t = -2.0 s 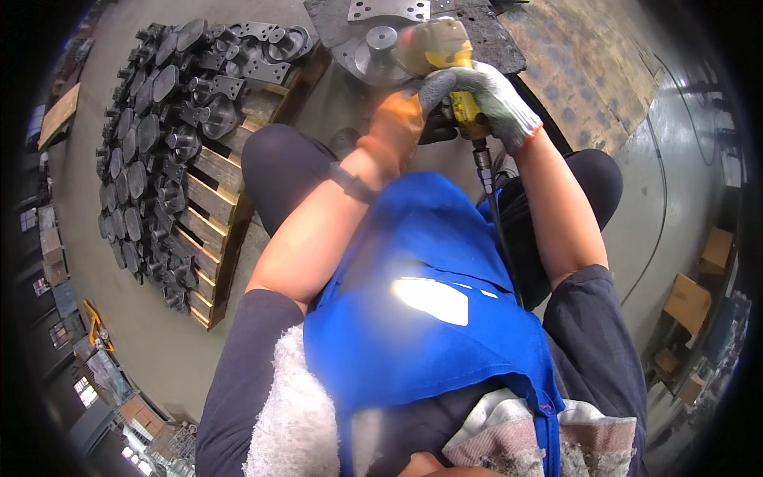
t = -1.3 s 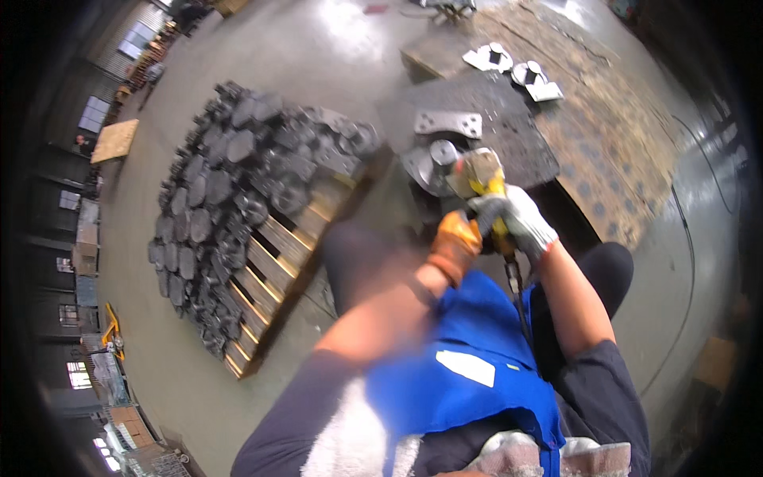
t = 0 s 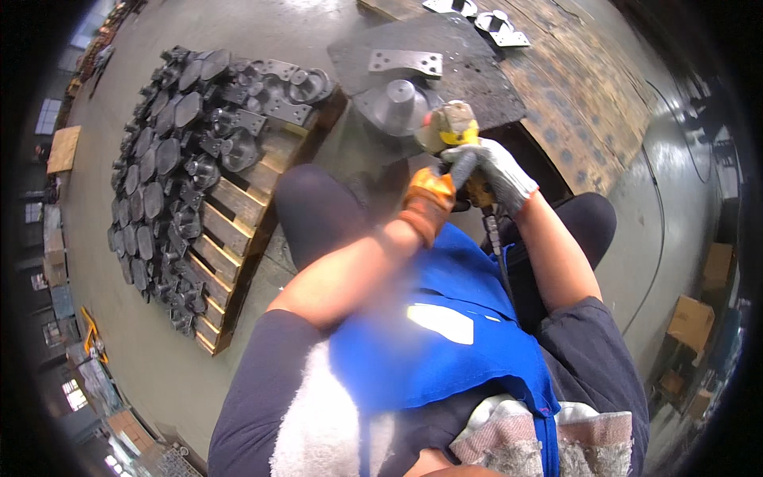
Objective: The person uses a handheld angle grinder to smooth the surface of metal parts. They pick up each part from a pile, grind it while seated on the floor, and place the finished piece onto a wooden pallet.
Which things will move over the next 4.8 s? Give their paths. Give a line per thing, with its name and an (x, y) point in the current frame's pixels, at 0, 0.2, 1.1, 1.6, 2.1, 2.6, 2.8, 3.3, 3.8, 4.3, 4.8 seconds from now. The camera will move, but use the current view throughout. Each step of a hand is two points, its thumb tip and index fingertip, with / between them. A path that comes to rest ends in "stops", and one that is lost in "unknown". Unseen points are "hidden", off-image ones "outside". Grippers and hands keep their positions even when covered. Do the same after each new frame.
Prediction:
yellow pneumatic angle grinder: (463, 147) (455, 142) (499, 124) (540, 118) (540, 126) (495, 144) (485, 150) (472, 154) (459, 142) (467, 140) (463, 127)
left hand: (443, 180)/(460, 156) (445, 171)/(441, 158) (406, 100)/(377, 90) (418, 96)/(397, 87) (358, 54)/(313, 48) (370, 99)/(369, 110) (459, 165)/(469, 187) (475, 167)/(486, 168) (463, 164)/(462, 161) (461, 177)/(468, 153) (472, 158)/(471, 145)
right hand: (454, 149)/(445, 154) (445, 148)/(438, 152) (485, 127)/(480, 132) (534, 124)/(518, 118) (542, 125)/(528, 117) (489, 147)/(478, 151) (477, 156)/(467, 159) (465, 154)/(455, 157) (451, 145)/(442, 147) (459, 143)/(445, 147) (452, 132)/(442, 131)

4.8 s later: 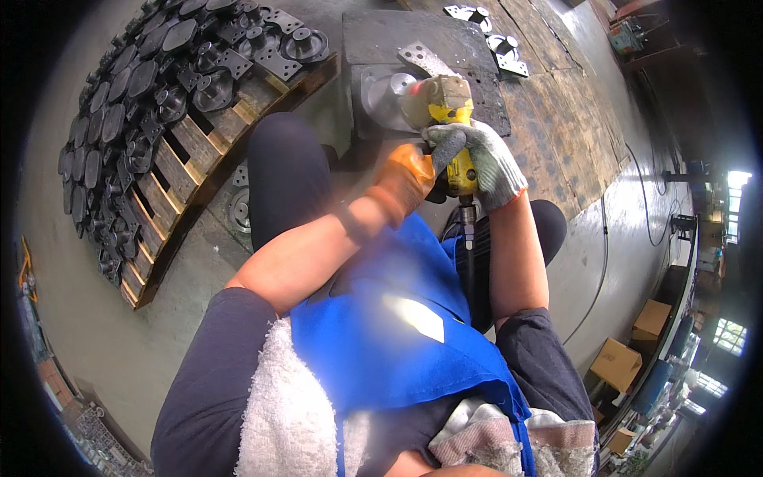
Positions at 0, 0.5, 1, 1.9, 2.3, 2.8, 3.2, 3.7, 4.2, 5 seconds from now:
yellow pneumatic angle grinder: (454, 126) (433, 111) (444, 143) (536, 149) (492, 143) (464, 136) (459, 133) (459, 129) (451, 119) (451, 117)
left hand: (452, 157)/(453, 146) (406, 151)/(419, 131) (416, 169)/(435, 148) (380, 121)/(369, 126) (366, 112)/(355, 113) (445, 151)/(449, 147) (462, 156)/(439, 139) (476, 147)/(439, 144) (467, 142)/(437, 129) (472, 137)/(440, 130)
right hand: (445, 127)/(433, 124) (427, 115)/(419, 117) (433, 150)/(425, 149) (545, 140)/(519, 127) (506, 137)/(491, 117) (479, 132)/(458, 119) (474, 128)/(452, 111) (468, 121)/(440, 108) (461, 111)/(436, 101) (466, 117)/(447, 96)

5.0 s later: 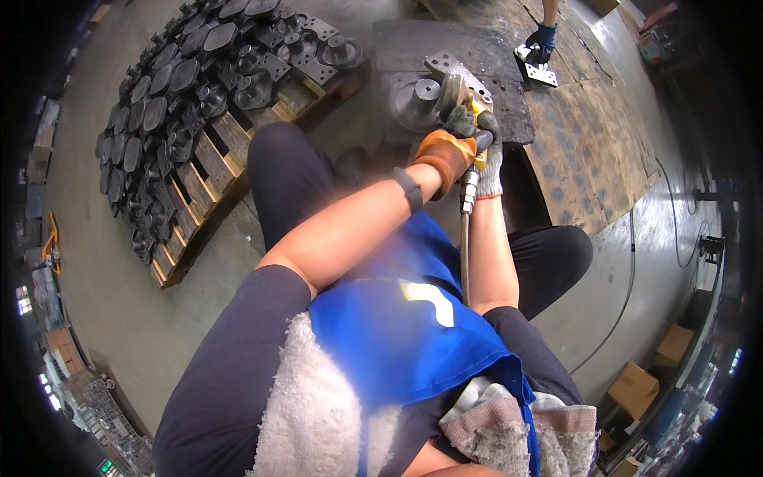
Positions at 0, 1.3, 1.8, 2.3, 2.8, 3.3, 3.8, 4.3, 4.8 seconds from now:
yellow pneumatic angle grinder: (472, 119) (485, 105) (491, 113) (488, 115) (487, 104) (495, 89) (491, 78) (556, 112) (546, 139)
metal casting with shaft and drilled plate: (427, 93) (427, 93) (427, 93) (427, 93) (427, 93) (427, 93) (427, 93) (427, 93) (408, 85)
left hand: (490, 138)/(462, 133) (499, 154)/(499, 138) (506, 167)/(491, 158) (506, 164)/(490, 161) (495, 166)/(510, 149) (514, 150)/(521, 130) (524, 128)/(533, 106) (515, 132)/(488, 109) (427, 67)/(446, 37)
right hand: (486, 120)/(468, 100) (504, 114)/(481, 101) (506, 121)/(487, 110) (499, 125)/(483, 116) (502, 111)/(484, 108) (496, 77)/(482, 88) (490, 64)/(482, 80) (571, 103)/(547, 92) (555, 124)/(536, 115)

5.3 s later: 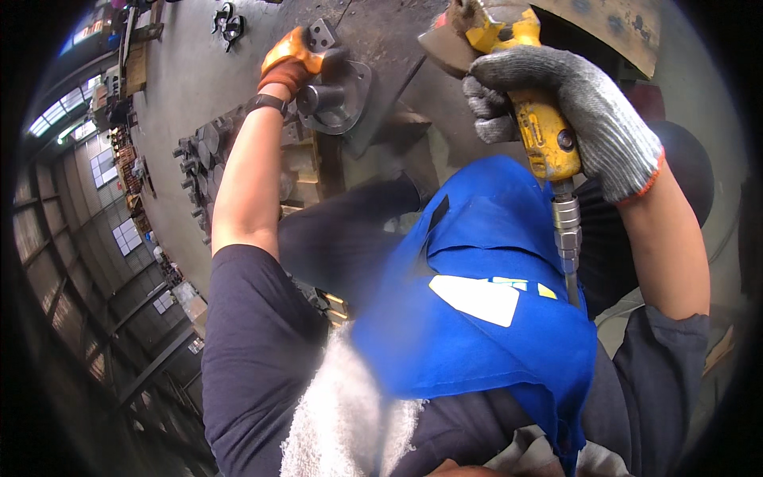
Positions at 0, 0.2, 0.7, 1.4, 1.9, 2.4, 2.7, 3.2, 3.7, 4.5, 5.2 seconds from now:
yellow pneumatic angle grinder: (525, 81) (488, 69) (350, 18) (366, 33) (349, 36) (339, 29) (348, 30) (345, 25) (354, 31) (340, 42) (351, 64)
left hand: (325, 47)/(305, 31) (308, 53)/(286, 54) (349, 81)/(419, 61) (421, 67)/(408, 42) (421, 73)/(409, 41) (384, 50)/(397, 27) (395, 43)/(409, 25) (417, 52)/(415, 31) (430, 53)/(433, 35) (377, 54)/(397, 38) (371, 87)/(395, 72)
right hand: (498, 64)/(484, 80) (455, 56)/(451, 72) outside/(308, 15) (338, 19)/(330, 43) (312, 18)/(307, 43) (312, 16)/(309, 39) (316, 22)/(318, 47) (310, 22)/(315, 40) (324, 19)/(324, 37) (323, 21)/(320, 44) (353, 35)/(339, 52)

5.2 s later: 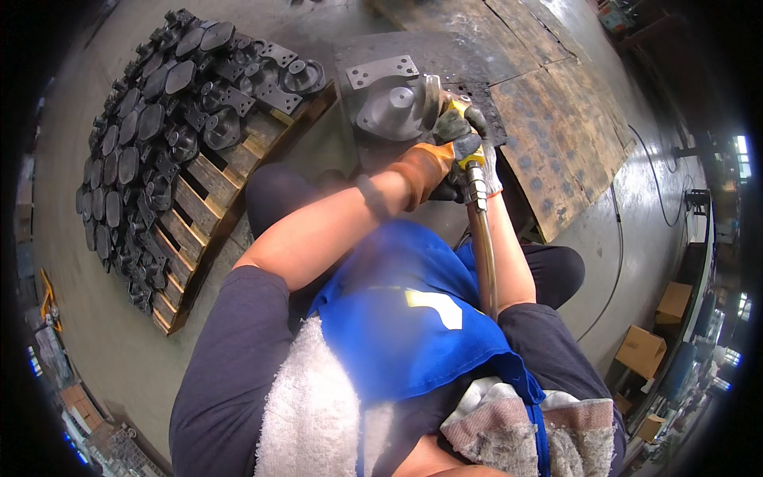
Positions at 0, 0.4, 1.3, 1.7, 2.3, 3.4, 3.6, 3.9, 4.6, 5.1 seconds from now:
yellow pneumatic angle grinder: (460, 122) (535, 137) (506, 175) (510, 159) (476, 133) (460, 129) (457, 129) (454, 128) (479, 129) (447, 68)
left hand: (474, 146)/(476, 149) (406, 82)/(388, 84) (391, 148)/(382, 153) (505, 204)/(518, 186) (478, 183)/(494, 143) (488, 149)/(476, 160) (485, 151)/(476, 167) (478, 159)/(465, 159) (491, 196)/(498, 173) (516, 106)/(514, 91)
right hand: (473, 111)/(454, 108) (548, 132)/(516, 120) (506, 164)/(493, 157) (508, 152)/(494, 153) (472, 154)/(463, 143) (467, 130)/(453, 125) (464, 133)/(450, 126) (463, 131)/(448, 125) (462, 165)/(457, 146) (442, 94)/(437, 96)

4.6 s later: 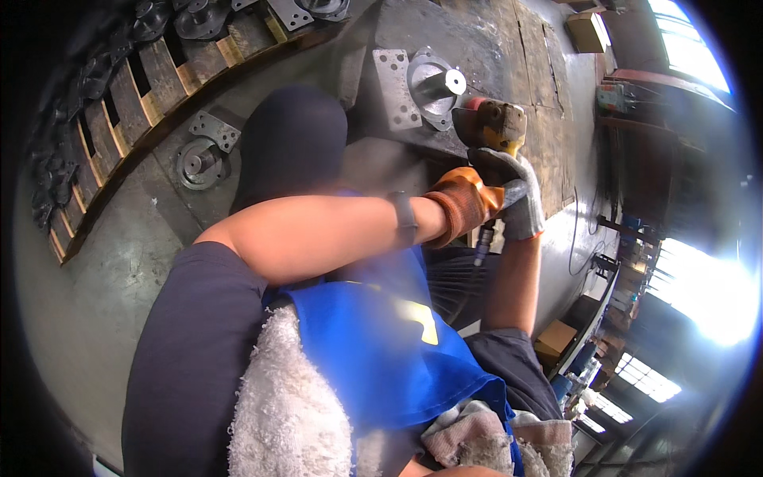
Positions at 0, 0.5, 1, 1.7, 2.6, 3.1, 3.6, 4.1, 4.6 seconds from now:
yellow pneumatic angle grinder: (501, 150) (502, 81) (471, 74) (467, 70) (472, 81) (466, 78) (499, 89) (499, 119) (488, 115)
left hand: (481, 213)/(490, 193) (535, 145)/(538, 131) (493, 158)/(495, 138) (509, 149)/(498, 127) (499, 171)/(495, 145) (491, 156)/(489, 136) (524, 168)/(526, 146) (508, 209)/(514, 193) (504, 201)/(506, 188)
right hand: (473, 177)/(475, 155) (500, 108)/(491, 105) (474, 87)/(469, 90) (450, 86)/(452, 86) (466, 101)/(474, 98) (461, 98)/(469, 93) (481, 110)/(495, 99) (491, 141)/(493, 121) (488, 137)/(486, 123)

